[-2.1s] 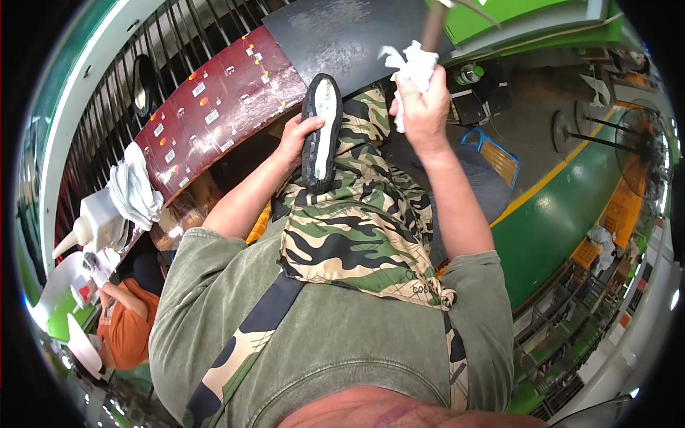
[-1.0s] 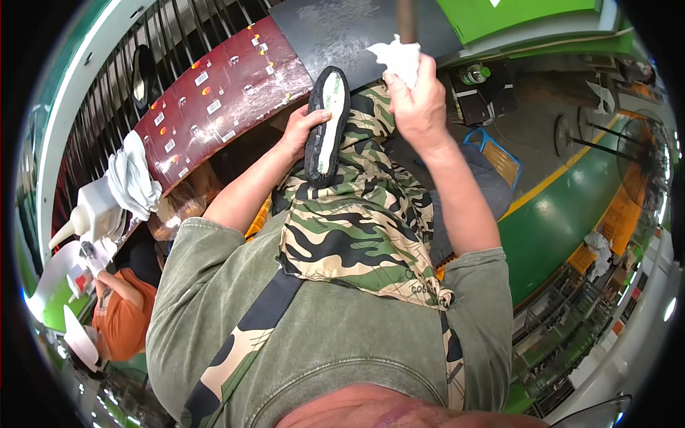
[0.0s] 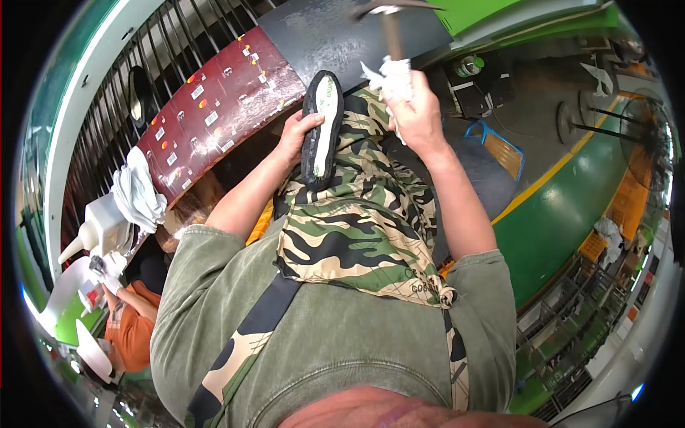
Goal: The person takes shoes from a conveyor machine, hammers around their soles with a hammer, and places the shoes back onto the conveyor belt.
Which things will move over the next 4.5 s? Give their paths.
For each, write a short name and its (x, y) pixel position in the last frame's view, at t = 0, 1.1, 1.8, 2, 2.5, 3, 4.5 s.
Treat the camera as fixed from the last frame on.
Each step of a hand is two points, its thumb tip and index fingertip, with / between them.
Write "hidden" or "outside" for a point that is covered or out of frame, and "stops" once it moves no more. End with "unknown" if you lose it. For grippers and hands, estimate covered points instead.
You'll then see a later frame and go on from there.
hammer with white cloth-wrapped handle: (395, 59) (377, 56) (366, 72) (361, 90) (388, 93) (385, 110) (390, 79)
black shoe with white underside: (321, 131) (322, 130) (323, 131) (322, 131) (322, 130) (320, 130) (330, 88)
left hand: (321, 117)/(326, 113) (322, 118)/(327, 114) (322, 118)/(327, 114) (321, 117)/(326, 113) (321, 117)/(326, 114) (322, 113)/(327, 110) (308, 103)/(339, 102)
right hand: (385, 91)/(392, 83) (383, 88)/(386, 77) (372, 104)/(382, 85) (371, 120)/(382, 108) (371, 123)/(383, 113) (374, 134)/(378, 126) (390, 110)/(401, 100)

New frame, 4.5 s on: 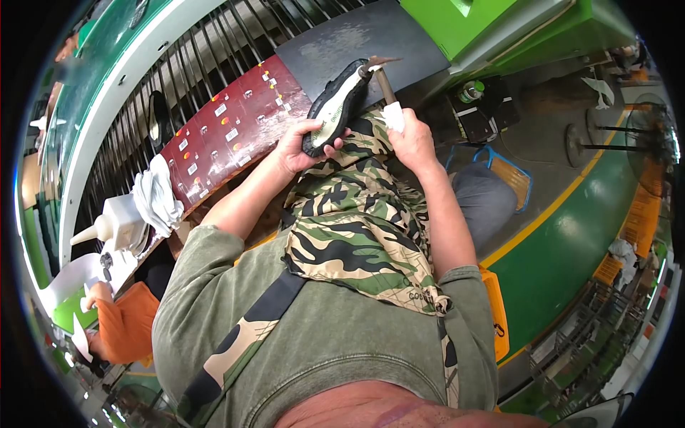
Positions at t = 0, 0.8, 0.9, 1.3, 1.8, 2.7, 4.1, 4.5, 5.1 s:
hammer with white cloth-wrapped handle: (390, 100) (438, 40) (418, 62) (419, 69) (384, 91) (381, 86) (380, 73) (411, 90) (378, 101)
black shoe with white underside: (336, 107) (329, 112) (328, 112) (326, 111) (328, 109) (326, 108) (322, 109) (326, 111) (331, 114)
left hand: (317, 119)/(344, 120) (325, 132)/(347, 127) (325, 133)/(347, 127) (323, 131)/(346, 124) stops
right hand: (391, 127)/(400, 119) (408, 66)/(426, 55) (392, 91)/(407, 84) (392, 91)/(409, 80) (389, 118)/(399, 106) (380, 116)/(388, 108) (380, 103)/(391, 89) (389, 121)/(401, 104) (382, 134)/(392, 122)

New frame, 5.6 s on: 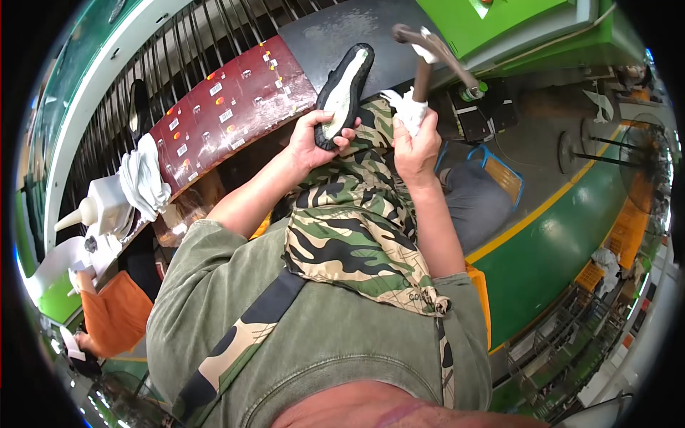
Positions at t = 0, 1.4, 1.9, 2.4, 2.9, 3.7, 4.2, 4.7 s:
hammer with white cloth-wrapped handle: (418, 96) (404, 106) (407, 116) (379, 63) (379, 56) stops
black shoe with white underside: (342, 96) (288, 84) (192, 51) (190, 61) stops
left hand: (328, 114)/(354, 112) (281, 103)/(295, 101) (188, 59)/(194, 61) (271, 78)/(252, 63) (377, 153)/(383, 142) stops
right hand: (391, 122)/(403, 110) (390, 128)/(395, 122) (393, 138)/(396, 130) (383, 87)/(397, 75) (615, 396)/(612, 357) (595, 423)/(588, 416) outside outside

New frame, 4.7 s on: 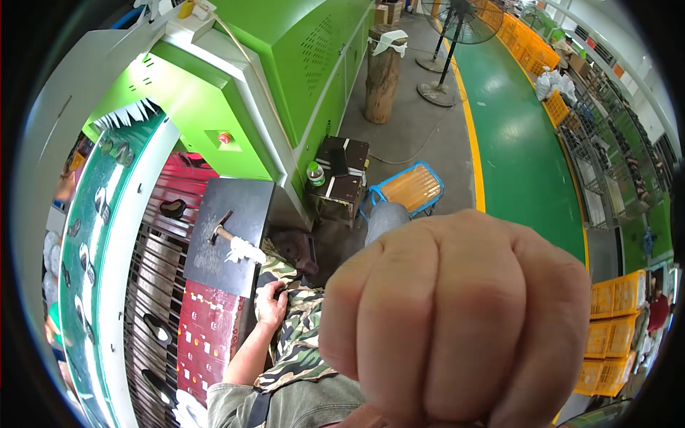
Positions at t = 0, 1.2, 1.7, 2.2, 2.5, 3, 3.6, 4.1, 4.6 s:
right hand: (508, 361)/(490, 366) (361, 418)/(349, 423) (380, 352)/(376, 372) (393, 331)/(381, 331) (310, 245)/(308, 239) (318, 241)/(319, 239) (319, 250)/(320, 245) (319, 251)/(319, 246) (331, 177)/(331, 156)

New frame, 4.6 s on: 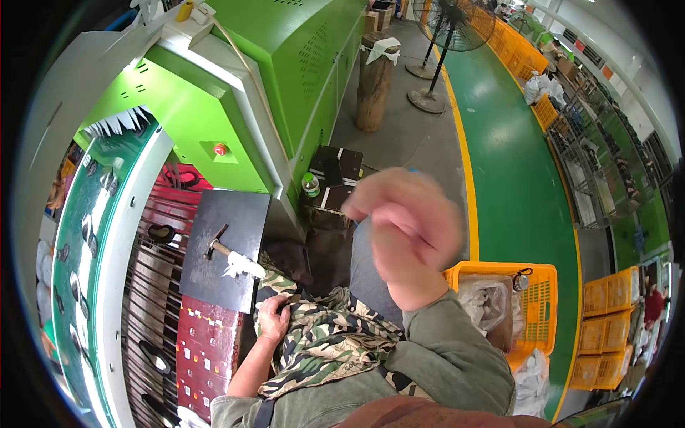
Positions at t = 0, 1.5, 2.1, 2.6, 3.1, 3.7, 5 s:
right hand: (357, 206)/(359, 186) (461, 424)/(431, 404) outside outside outside outside outside

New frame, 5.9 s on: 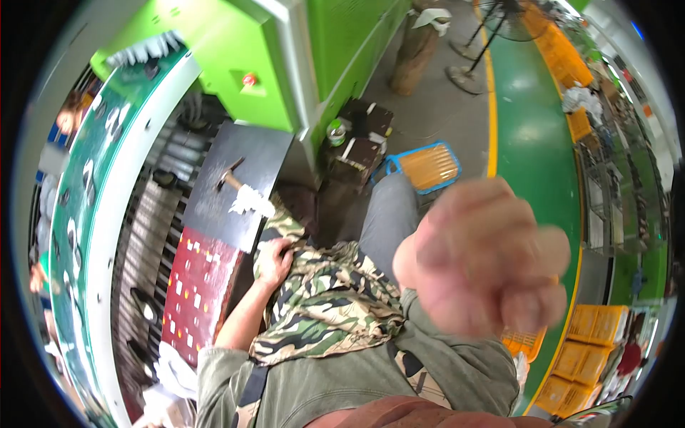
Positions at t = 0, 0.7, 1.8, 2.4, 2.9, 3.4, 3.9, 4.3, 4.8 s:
hammer with white cloth-wrapped handle: (240, 187) (240, 187) (240, 187) (247, 193) (273, 205) (194, 155) (184, 158) (222, 157) (227, 163)
black shoe with white underside: (165, 179) (165, 179) (165, 179) (164, 217) (180, 208) (187, 193) (187, 192) (197, 203) (248, 271)
left hand: (290, 252)/(289, 245) (288, 251)/(287, 242) (162, 192)/(164, 192) (165, 231)/(168, 228) (172, 204)/(161, 195) (192, 182)/(182, 173) (194, 180)/(182, 173) (197, 189)/(191, 182) (236, 256)/(250, 254)
right hand: (488, 314)/(478, 297) (318, 238)/(317, 229) (266, 220)/(268, 203) (262, 216)/(260, 211) (281, 220)/(283, 220) (203, 186)/(201, 163) (201, 182)/(191, 166) (230, 191)/(228, 171) (240, 187)/(237, 172)

